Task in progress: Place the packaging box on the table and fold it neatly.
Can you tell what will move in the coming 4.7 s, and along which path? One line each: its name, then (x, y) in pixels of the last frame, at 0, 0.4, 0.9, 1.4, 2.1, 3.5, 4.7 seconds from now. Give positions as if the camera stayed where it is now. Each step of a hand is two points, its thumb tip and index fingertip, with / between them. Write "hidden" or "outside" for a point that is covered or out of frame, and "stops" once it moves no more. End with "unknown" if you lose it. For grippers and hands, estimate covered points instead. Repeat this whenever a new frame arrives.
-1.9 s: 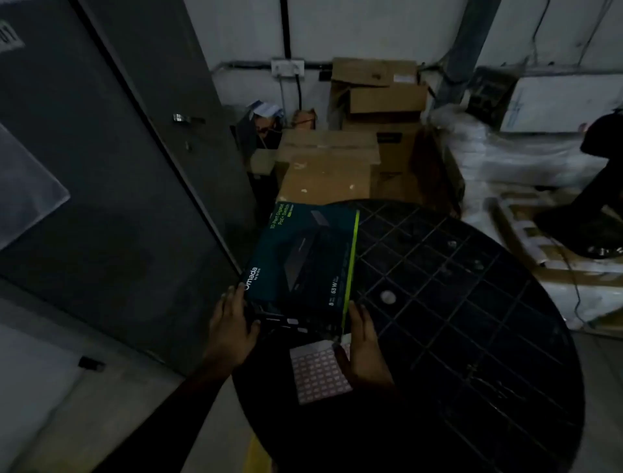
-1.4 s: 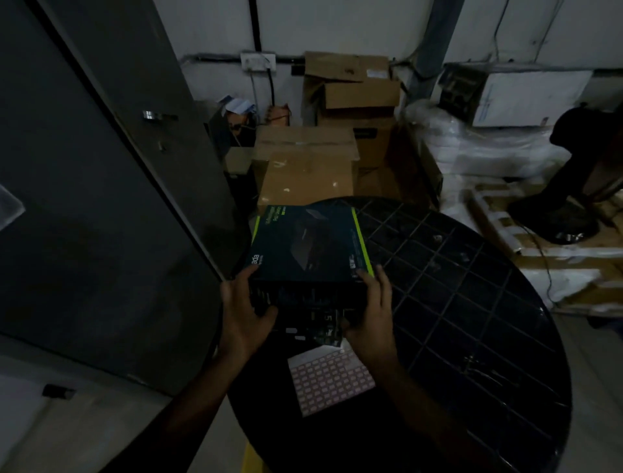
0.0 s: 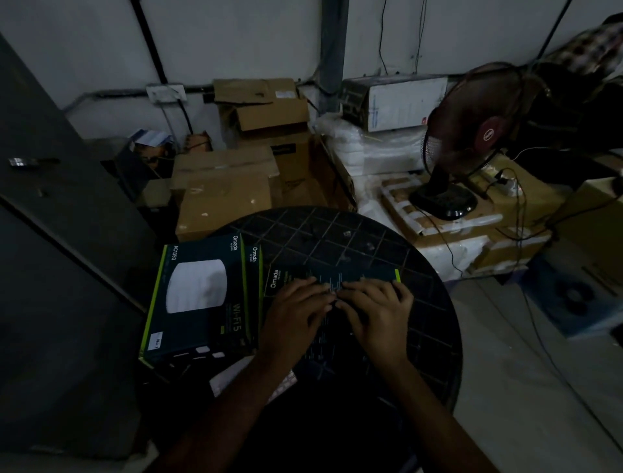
dark teal Omada network switch box: (333, 304) (334, 306) (335, 305) (337, 309) (333, 307) (333, 306) (354, 302)
left hand: (328, 306)/(332, 296) (324, 305)/(328, 299) (281, 307)/(286, 303) (315, 318)/(287, 282) (367, 318)/(382, 275) (336, 316)/(343, 270) (316, 296)/(318, 292)
right hand: (338, 301)/(340, 295) (346, 308)/(345, 301) (386, 312)/(388, 303) (398, 319)/(398, 311) (371, 355)/(391, 295) (351, 317)/(369, 252) (326, 299)/(326, 294)

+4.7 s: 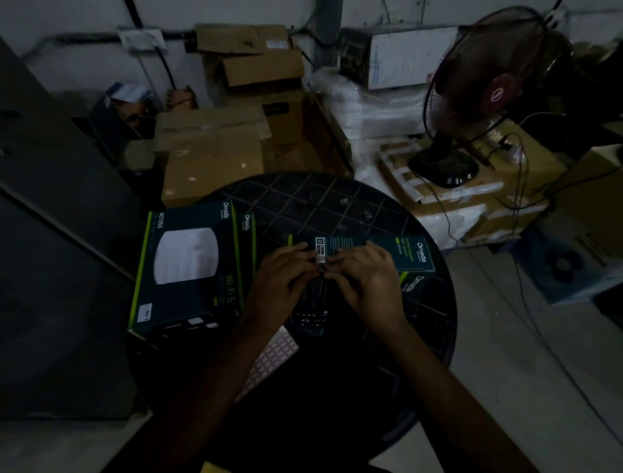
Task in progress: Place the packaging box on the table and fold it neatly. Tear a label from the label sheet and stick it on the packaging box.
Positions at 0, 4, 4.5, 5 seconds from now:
sheet of red and white labels: (263, 359) hidden hidden (304, 355)
left hand: (316, 269)/(317, 264) (303, 306)/(346, 269) (303, 308)/(345, 268) (310, 303)/(346, 266)

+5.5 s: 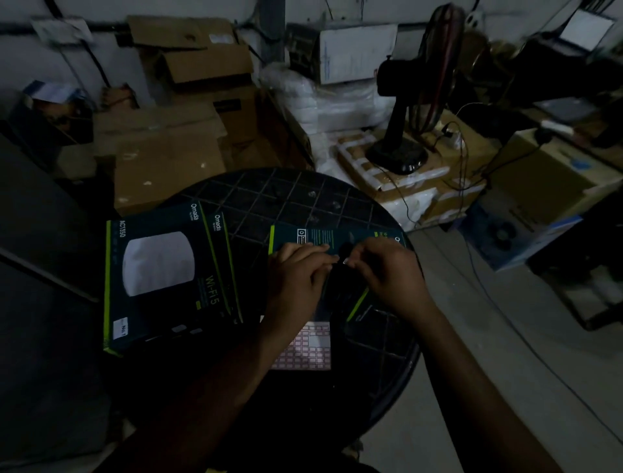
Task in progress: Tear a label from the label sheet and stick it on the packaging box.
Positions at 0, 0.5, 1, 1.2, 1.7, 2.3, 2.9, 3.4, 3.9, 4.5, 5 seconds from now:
left hand: (327, 268)/(334, 255) (330, 263)/(333, 251) (341, 269)/(334, 259) (341, 270)/(335, 261) (342, 268)/(336, 258) (334, 265)/(335, 256) (342, 270)/(337, 259) (335, 267)/(338, 260) (312, 264)/(309, 255) (287, 263)/(292, 256) (374, 278)/(406, 233)
right hand: (354, 263)/(354, 264) (349, 261)/(352, 258) (346, 260)/(347, 256) (349, 255)/(346, 254) (365, 260)/(361, 250) (354, 268)/(358, 252) (355, 268)/(352, 256) (349, 265)/(350, 263) (370, 264)/(370, 258) (396, 269)/(398, 260) (404, 283)/(407, 262)

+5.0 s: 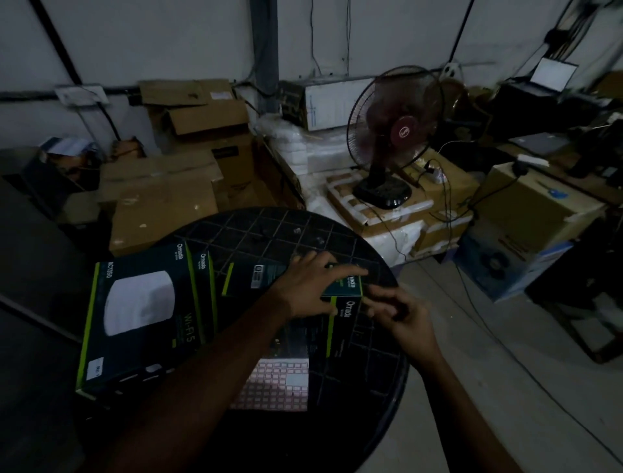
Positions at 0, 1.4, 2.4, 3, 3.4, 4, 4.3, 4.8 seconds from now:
dark teal Omada network switch box: (294, 300) (312, 289) (299, 288) (302, 291) stops
sheet of red and white labels: (273, 384) (273, 384) (273, 384) (266, 375) (270, 380) (269, 380) (268, 382) (278, 402)
left hand: (337, 311)/(363, 266) (273, 292)/(272, 259) (267, 308)/(292, 268) (273, 309)/(298, 269) (273, 310)/(298, 270) (272, 312)/(297, 271) stops
right hand: (366, 315)/(369, 294) (294, 300)/(278, 252) unknown

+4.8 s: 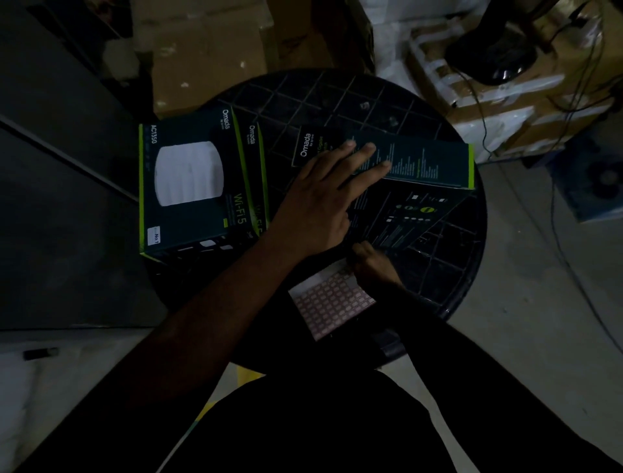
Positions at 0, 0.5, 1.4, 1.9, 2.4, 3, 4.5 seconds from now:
sheet of red and white labels: (332, 298) (331, 295) (335, 303) (340, 311) (343, 305) (345, 286) (349, 289)
left hand: (340, 210)/(381, 158) (341, 212)/(380, 157) (342, 219)/(380, 160) (345, 221)/(381, 160) (346, 224)/(380, 163) (348, 228)/(381, 164) (350, 234)/(381, 170)
right hand: (353, 262)/(356, 262) (361, 271)/(361, 272) (360, 265)/(352, 257) (366, 271)/(364, 263) (362, 264)/(354, 255) (380, 266)/(376, 268) (383, 279)/(378, 276)

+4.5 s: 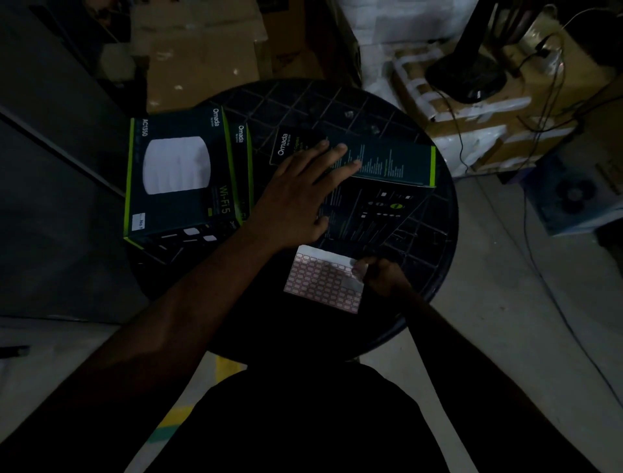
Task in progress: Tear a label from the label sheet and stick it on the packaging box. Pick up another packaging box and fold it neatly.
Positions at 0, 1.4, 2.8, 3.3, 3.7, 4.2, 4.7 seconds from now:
small red and white label: hidden (349, 167) (349, 165) (358, 173) (358, 173) (358, 173) (363, 226)
left hand: (325, 219)/(352, 158) (340, 179)/(347, 163) (337, 177)/(345, 158) (335, 177)/(337, 169) (311, 181)/(311, 165) (280, 169)/(262, 132) (286, 153)/(284, 175)
right hand: (359, 272)/(355, 269) (361, 165)/(394, 170) (359, 174)/(359, 168) (375, 177)/(378, 164) (411, 179)/(413, 172) (446, 160)/(436, 150) (407, 157)/(400, 177)

